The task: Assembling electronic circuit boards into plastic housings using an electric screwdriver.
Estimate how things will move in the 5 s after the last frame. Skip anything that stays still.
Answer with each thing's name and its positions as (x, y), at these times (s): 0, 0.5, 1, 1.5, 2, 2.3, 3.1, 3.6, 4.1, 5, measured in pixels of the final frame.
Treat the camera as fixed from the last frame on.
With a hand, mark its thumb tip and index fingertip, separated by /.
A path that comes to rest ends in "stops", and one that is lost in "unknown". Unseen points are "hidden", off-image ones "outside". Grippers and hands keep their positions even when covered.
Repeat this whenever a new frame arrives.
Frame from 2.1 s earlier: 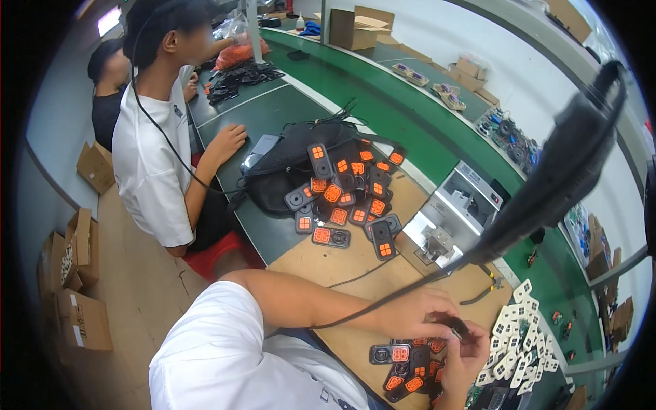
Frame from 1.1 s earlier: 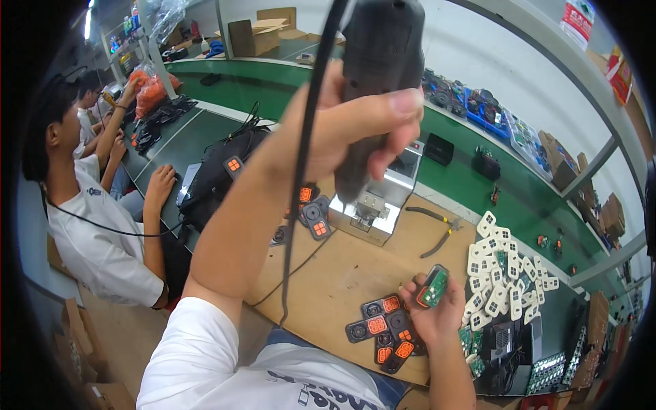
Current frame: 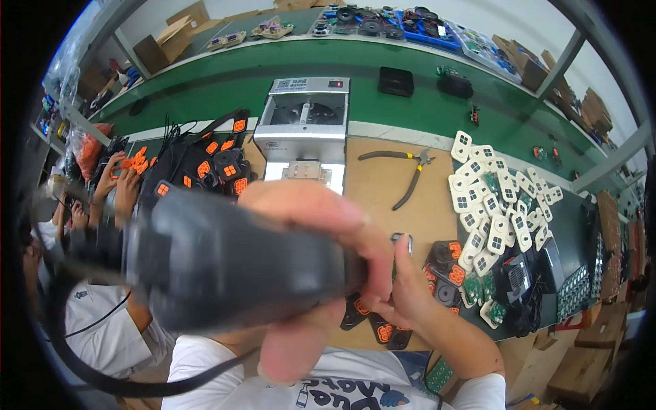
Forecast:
black electric screwdriver: (241, 264) (236, 269) (194, 117) stops
black and orange housing with circuit board: (401, 246) (394, 263) (403, 230) (475, 118) stops
black housing with orange buttons: hidden hidden hidden hidden hidden hidden (346, 223) (387, 223) (356, 250) (351, 246)
green circuit board: hidden hidden hidden hidden hidden hidden (222, 251) (336, 266) (331, 272) (344, 260)
left hand: (225, 409)/(309, 181) (248, 381)/(346, 215) (285, 237)/(275, 206) (212, 223)/(211, 207) (211, 239)/(199, 221) (184, 239)/(175, 230) (209, 234)/(215, 233) (353, 236)/(345, 241) (334, 255)/(322, 252) (336, 250)/(331, 235)
right hand: (401, 233)/(368, 262) (404, 232)/(374, 266) (413, 212)/(399, 215) (430, 113)/(415, 124) (274, 277)/(278, 267) (223, 249)/(222, 236) (345, 228)/(333, 221) (401, 218)/(395, 209) (358, 263)/(368, 225) (355, 267)/(353, 237)

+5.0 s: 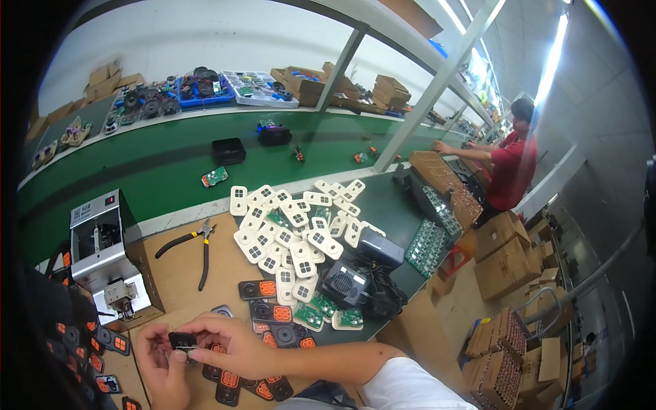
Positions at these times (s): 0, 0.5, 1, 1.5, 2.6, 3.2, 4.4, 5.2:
black electric screwdriver: (49, 302) (49, 302) (49, 302) (72, 222) (102, 384) hidden hidden hidden
black housing with orange buttons: (183, 340) (184, 345) (214, 299) (221, 327) hidden (208, 298) (180, 298) (180, 298)
green circuit board: (187, 354) (189, 363) (217, 298) (222, 326) hidden hidden hidden hidden
left hand: (175, 349)/(167, 338) (180, 354)/(167, 351) unknown
right hand: (196, 355)/(180, 332) (195, 357)/(185, 339) (228, 279)/(211, 287) (221, 287)/(197, 313) (215, 305)/(204, 344) (204, 271)/(204, 286) (205, 379)/(189, 357) (188, 325)/(177, 317)

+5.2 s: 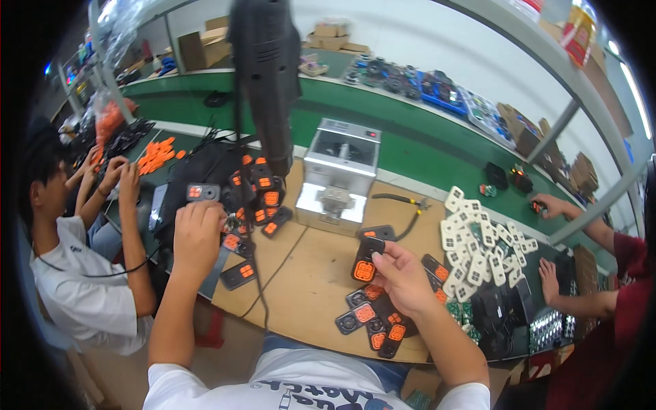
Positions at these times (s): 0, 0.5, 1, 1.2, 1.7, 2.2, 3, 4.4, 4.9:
black electric screwdriver: (266, 72) (266, 72) (266, 72) (266, 72) (266, 72) (331, 104) (307, 211) (214, 221) (212, 212)
black housing with orange buttons: (367, 259) (384, 255) (372, 264) (366, 270) (391, 274) (398, 273) (390, 281) (390, 280) (384, 270)
green circuit board: hidden (378, 273) (365, 276) (362, 280) (394, 275) (398, 274) (387, 285) (389, 282) (382, 274)
left hand: (220, 219)/(221, 216) (372, 265)/(376, 253) (357, 272)/(355, 260) (353, 275)/(345, 267) (300, 260)/(269, 242) (375, 120)/(367, 138) (362, 262)/(403, 242) (335, 303)/(400, 238) (318, 256)/(358, 215)
right hand: (376, 255)/(368, 245) (389, 273)/(386, 250) (380, 280)/(382, 259) (376, 283)/(381, 265) (413, 258)/(401, 256) (420, 248)/(391, 251) (402, 253)/(369, 263) (409, 256)/(377, 260) (371, 270)/(362, 258)

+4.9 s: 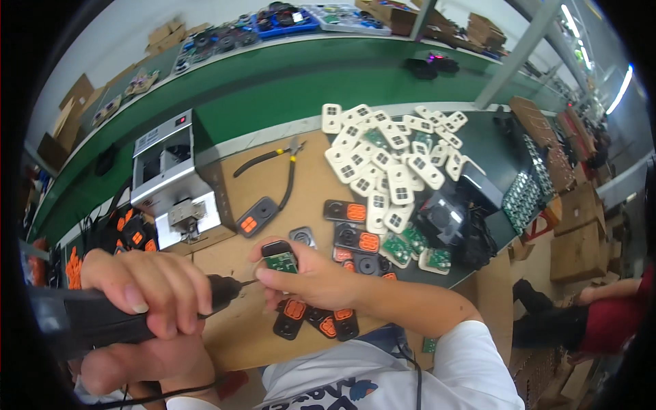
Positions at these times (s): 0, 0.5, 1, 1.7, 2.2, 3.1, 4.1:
black electric screwdriver: (108, 316) (138, 366) (139, 363) (122, 337) (144, 364) (169, 350) (54, 194)
black housing with orange buttons: (280, 259) (299, 262) (300, 258) (302, 261) (297, 272) (299, 269) (288, 261)
green circuit board: (281, 264) (302, 263) (303, 260) (305, 262) (301, 274) (302, 271) (288, 251)
right hand: (261, 273)/(251, 259) (282, 250)/(278, 248) (284, 246)/(283, 244) (315, 216)/(283, 246) (317, 218)/(279, 265) (302, 227)/(284, 262) (307, 222)/(297, 230)

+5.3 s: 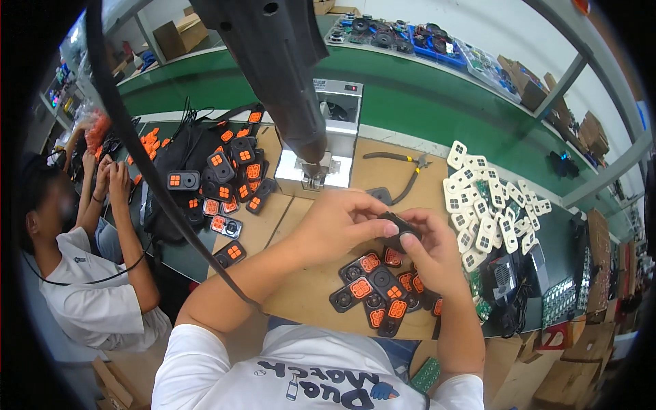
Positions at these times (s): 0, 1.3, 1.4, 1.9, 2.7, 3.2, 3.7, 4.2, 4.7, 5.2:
black housing with orange buttons: (398, 228) (402, 227) (426, 201) (374, 185) (380, 166) stops
green circuit board: hidden (402, 229) (424, 201) hidden hidden hidden hidden hidden hidden hidden
black housing with orange buttons: hidden hidden hidden hidden (383, 243) (386, 239) (384, 242) (368, 235) (352, 241) (346, 244)
green circuit board: hidden hidden hidden hidden hidden hidden hidden (302, 206) (346, 261) (344, 251)
left hand: (390, 230)/(392, 215) (389, 258)/(392, 218) (363, 247)/(364, 206) (238, 270)/(219, 233) (248, 188)/(242, 167) (254, 130)/(249, 129) (258, 144)/(260, 137) (295, 200)/(297, 186) (337, 259)/(329, 218) (341, 261)/(334, 233)
right hand: (402, 235)/(402, 215) (418, 220)/(417, 207) (436, 201)/(434, 191) (374, 202)/(368, 182) (375, 240)/(381, 225) (379, 239)/(386, 226) (377, 242)/(382, 229) (379, 230)/(367, 219) (364, 236)/(349, 225) (352, 257)/(355, 233)

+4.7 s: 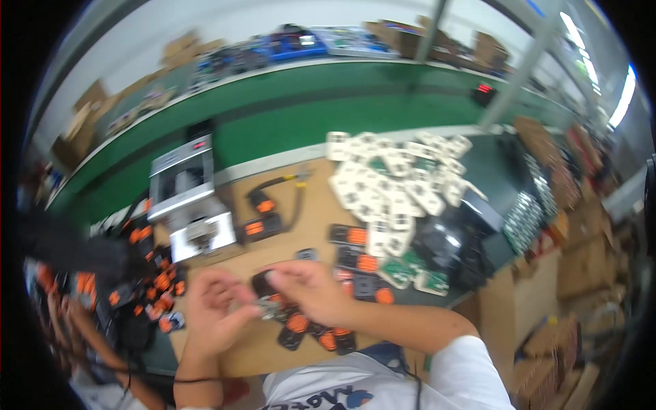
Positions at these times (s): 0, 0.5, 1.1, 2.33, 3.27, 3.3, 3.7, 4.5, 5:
black electric screwdriver: (77, 246) (77, 246) (77, 246) (136, 297) (104, 258) (98, 253) (66, 218) (61, 249) (61, 249)
black housing with orange buttons: (266, 287) (260, 294) (277, 291) (298, 280) (285, 275) (287, 270) (291, 236) (321, 222) hidden
green circuit board: (266, 309) (261, 300) (281, 294) (299, 283) (279, 277) (281, 272) hidden hidden hidden
left hand: (258, 310)/(233, 278) (265, 309)/(247, 287) (288, 313)/(267, 290) (164, 302)/(213, 268) (98, 309)/(158, 236) (90, 304)/(146, 226) (91, 258)/(120, 193) unknown
right hand: (272, 279)/(258, 273) (269, 303)/(263, 280) (284, 293)/(284, 278) (303, 246)/(279, 283) (294, 250)/(268, 265) (297, 248)/(270, 254) (300, 238)/(301, 240) (441, 323)/(426, 308) (449, 274)/(475, 219)

